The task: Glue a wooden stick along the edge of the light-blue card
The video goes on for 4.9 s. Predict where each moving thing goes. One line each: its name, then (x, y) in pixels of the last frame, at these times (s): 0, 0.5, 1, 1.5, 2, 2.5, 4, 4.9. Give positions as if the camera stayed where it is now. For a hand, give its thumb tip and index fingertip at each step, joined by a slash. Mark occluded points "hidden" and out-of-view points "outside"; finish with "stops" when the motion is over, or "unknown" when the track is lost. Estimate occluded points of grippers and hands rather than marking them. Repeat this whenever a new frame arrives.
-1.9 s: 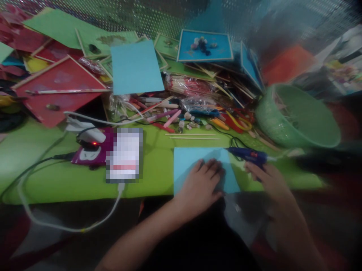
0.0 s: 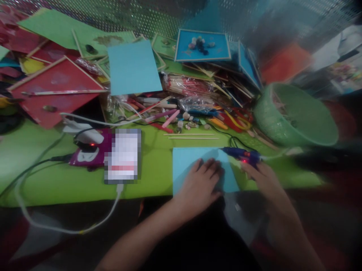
dark blue hot glue gun: (245, 156) (250, 157) (301, 156) (276, 159) stops
thin wooden stick: (194, 138) (194, 138) (194, 138) (194, 138) (192, 138) (190, 137) (193, 151) (195, 149)
left hand: (221, 193)/(223, 171) (222, 193)/(223, 170) (221, 190)/(223, 170) (204, 189)/(206, 168) (185, 182)/(184, 162) (183, 180)/(183, 162) (183, 177)/(181, 159) (181, 173)/(179, 158)
right hand: (242, 163)/(244, 172) (243, 162)/(245, 171) (285, 158)/(283, 162) (284, 157)/(285, 162) (208, 138)/(205, 140) (206, 136)/(207, 137) unknown

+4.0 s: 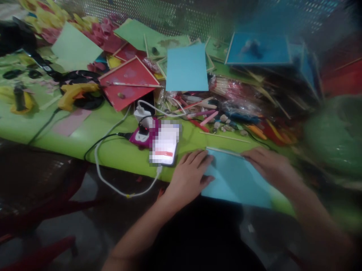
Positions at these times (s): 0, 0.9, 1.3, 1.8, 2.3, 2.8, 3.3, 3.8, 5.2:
thin wooden stick: (228, 153) (229, 152) (236, 152) (235, 152) (233, 153) (234, 153) (234, 153) (231, 152) (220, 151)
left hand: (213, 176)/(213, 158) (212, 172)/(211, 156) (211, 171)/(212, 157) (210, 170)/(211, 157) (210, 170)/(211, 157) (210, 169)/(212, 154) (209, 166)/(209, 151) (208, 157)/(210, 147) (206, 156)/(206, 148)

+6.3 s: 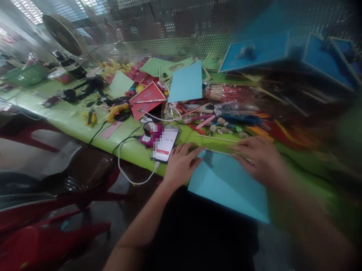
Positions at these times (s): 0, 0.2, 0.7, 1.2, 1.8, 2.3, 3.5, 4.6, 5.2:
light-blue card: (227, 183) (228, 183) (228, 183) (227, 184) (226, 180) (225, 175) stops
right hand: (234, 154)/(226, 149) (235, 155)/(229, 153) (232, 159)/(228, 158) (230, 160)/(225, 156) (246, 148)/(240, 146) (254, 150)/(245, 151) (244, 156)/(234, 153) (242, 156)/(231, 153) (252, 152)/(243, 153)

